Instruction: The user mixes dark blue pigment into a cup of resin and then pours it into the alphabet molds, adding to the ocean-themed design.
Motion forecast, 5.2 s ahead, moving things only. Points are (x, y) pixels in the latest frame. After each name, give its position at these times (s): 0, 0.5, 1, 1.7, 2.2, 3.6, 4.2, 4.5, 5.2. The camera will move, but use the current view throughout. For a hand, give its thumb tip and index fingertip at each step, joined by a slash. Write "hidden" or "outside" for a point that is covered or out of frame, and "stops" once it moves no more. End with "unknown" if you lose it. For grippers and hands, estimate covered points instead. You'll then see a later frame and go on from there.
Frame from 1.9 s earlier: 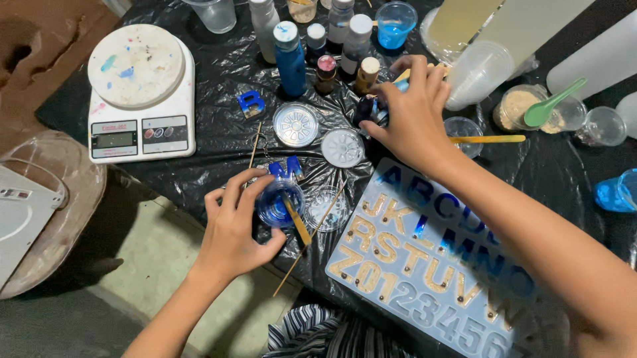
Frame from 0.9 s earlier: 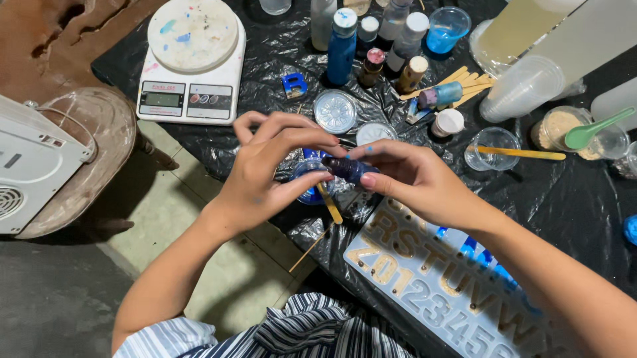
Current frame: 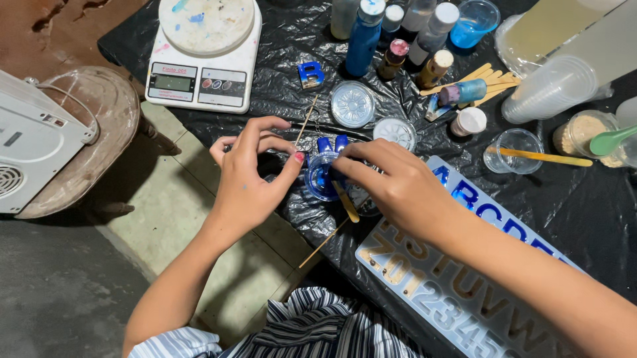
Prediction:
small dark blue pigment bottle: (343, 170) (339, 167) (356, 160) (394, 180) (480, 163) (552, 219) (436, 111) (426, 111) (428, 106)
small dark bottle cap: (283, 159) (279, 161) (307, 160) (353, 171) (447, 144) (496, 194) hidden hidden hidden
left hand: (297, 157)/(289, 132) (292, 159)/(280, 134) (306, 167)/(294, 140) (379, 184)/(369, 147) (486, 182)/(540, 115) (565, 236)/outside (426, 116)/(462, 78) (413, 113)/(454, 78) outside/(621, 79)
right hand: (359, 166)/(339, 161) (355, 162)/(337, 157) (356, 172)/(356, 145) (407, 171)/(397, 177) (494, 135)/(461, 176) (518, 197)/(525, 237) outside/(563, 248) outside/(575, 272) outside

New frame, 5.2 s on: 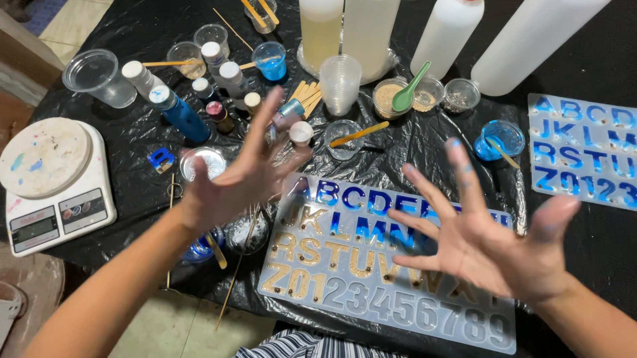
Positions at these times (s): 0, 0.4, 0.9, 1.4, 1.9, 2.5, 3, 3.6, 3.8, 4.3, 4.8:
plastic cup of dark blue resin: (199, 245) (199, 245) (199, 245) (199, 245) (200, 239) (293, 200) (407, 202) (406, 212) stops
wooden stir stick with blue tip: (216, 250) (216, 250) (216, 250) (217, 249) (217, 249) (319, 224) (430, 222) (423, 220) (413, 226) (420, 221) (426, 215)
left hand: (186, 158)/(273, 90) (291, 162)/(400, 205) (429, 348)/(494, 271) (383, 248)/(429, 215) (206, 266)/(165, 202) (296, 227)/(279, 155) (392, 211)/(404, 169) (389, 209)/(408, 183) stops
right hand: (569, 202)/(454, 139) (375, 329)/(357, 232) (518, 191)/(426, 148) (495, 184)/(412, 180) (571, 202)/(549, 184) (538, 223)/(540, 187) (436, 238)/(433, 216) (445, 233)/(431, 222) (435, 245)/(422, 229) (441, 235)/(433, 224) (450, 227)/(438, 219)

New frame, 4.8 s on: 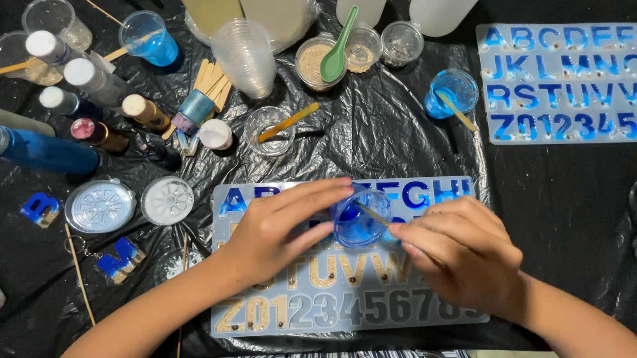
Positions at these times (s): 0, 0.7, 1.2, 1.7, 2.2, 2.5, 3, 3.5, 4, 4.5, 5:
wooden stir stick with blue tip: (381, 221) (379, 229) (375, 236) (383, 217) (379, 221) (379, 224) (385, 216) (376, 217) (382, 220) (380, 213) (388, 216)
left hand: (337, 228)/(350, 193) (340, 228)/(356, 198) (339, 224)/(359, 201) (338, 223)/(356, 190) (333, 214)/(353, 188) (334, 216)/(352, 188) (335, 218)/(353, 191) (338, 219)/(355, 190) (330, 214)/(351, 187) stops
right hand: (409, 244)/(395, 233) (419, 245)/(390, 242) (400, 254)/(382, 248) (408, 235)/(389, 226) (399, 242)/(384, 230) (402, 250)/(387, 236) (409, 242)/(396, 230) (418, 249)/(384, 230) (420, 248)/(393, 231) (410, 251)/(387, 227) (420, 251)/(398, 229)

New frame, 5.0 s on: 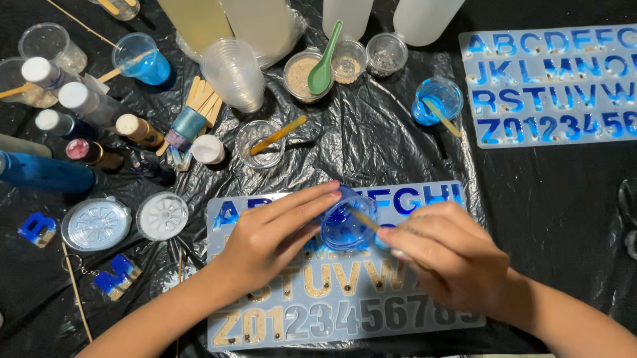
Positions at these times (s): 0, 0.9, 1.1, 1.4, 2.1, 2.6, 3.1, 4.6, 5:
plastic cup of dark blue resin: (348, 221) (347, 223) (348, 223) (355, 232) (355, 232) (354, 234) (355, 236) (350, 228) (344, 214)
wooden stir stick with blue tip: (370, 225) (366, 233) (363, 236) (362, 246) (364, 240) (365, 239) (360, 254) (368, 231) (386, 224)
left hand: (321, 225)/(336, 198) (322, 228)/(338, 202) (323, 227)/(338, 200) (330, 235)/(346, 211) (327, 235)/(348, 211) (327, 237)/(345, 212) (325, 240)/(347, 215) (322, 233)/(342, 205) (320, 229)/(331, 187)
right hand: (405, 257)/(384, 236) (400, 262)/(377, 248) (401, 266)/(376, 249) (403, 267)/(373, 256) (402, 268)/(375, 254) (399, 275)/(375, 250) (391, 290)/(367, 269) (405, 259)/(377, 242) (406, 241)/(394, 224)

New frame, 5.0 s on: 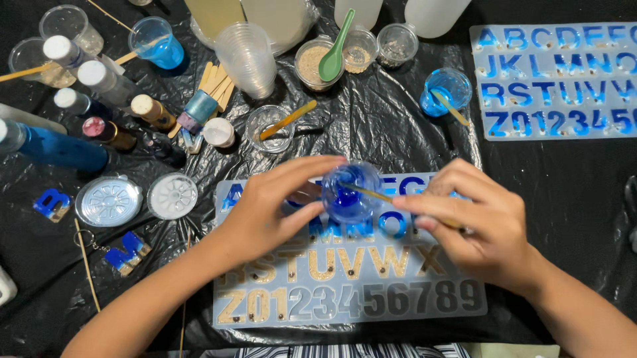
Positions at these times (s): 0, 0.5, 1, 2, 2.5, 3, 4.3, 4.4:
plastic cup of dark blue resin: (351, 193) (359, 182) (350, 171) (362, 64) (321, 39) hidden (135, 252) (132, 247)
wooden stir stick with blue tip: (393, 201) (402, 203) (384, 199) (416, 84) hidden hidden (158, 243) (153, 239)
left hand: (328, 207)/(340, 165) (330, 206)/(346, 162) (328, 206)/(335, 156) (334, 124)/(335, 49) (274, 72)/(280, 15) (216, 40)/outside (149, 277)/(97, 265) (141, 269)/(97, 256)
right hand: (412, 218)/(400, 201) (423, 207)/(402, 200) (397, 229)/(375, 197) (234, 328)/(211, 309) (126, 322)/(114, 312) (126, 319)/(85, 310) (542, 188)/(557, 168) (545, 188)/(559, 168)

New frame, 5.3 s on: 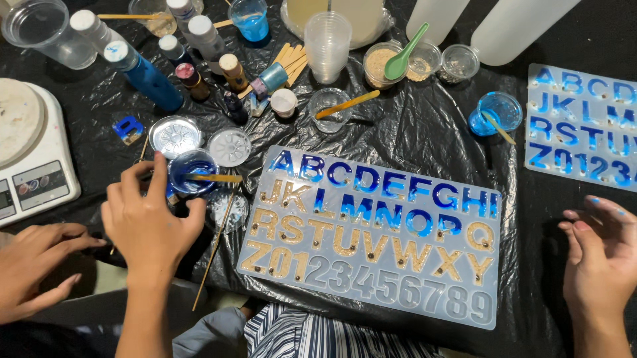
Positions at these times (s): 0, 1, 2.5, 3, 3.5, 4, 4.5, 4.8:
plastic cup of dark blue resin: (192, 174) (191, 172) (203, 165) (203, 165) (203, 165) (203, 165) hidden hidden
small clear plastic cup: (329, 109) (329, 109) (326, 107) (327, 109) (338, 94) stops
left hand: (188, 199)/(162, 156) (181, 198)/(156, 151) (322, 142)/(320, 126) (312, 136)/(299, 129) (322, 137)/(322, 109) (280, 145)/(275, 153) (259, 170)/(259, 175) (261, 177)/(255, 180)
right hand: (579, 224)/(598, 209) (533, 236)/(508, 228) (551, 228)/(542, 209) (546, 230)/(533, 212) (540, 233)/(527, 215) (542, 225)/(532, 209) (521, 224)/(525, 212) (508, 235)/(518, 217)

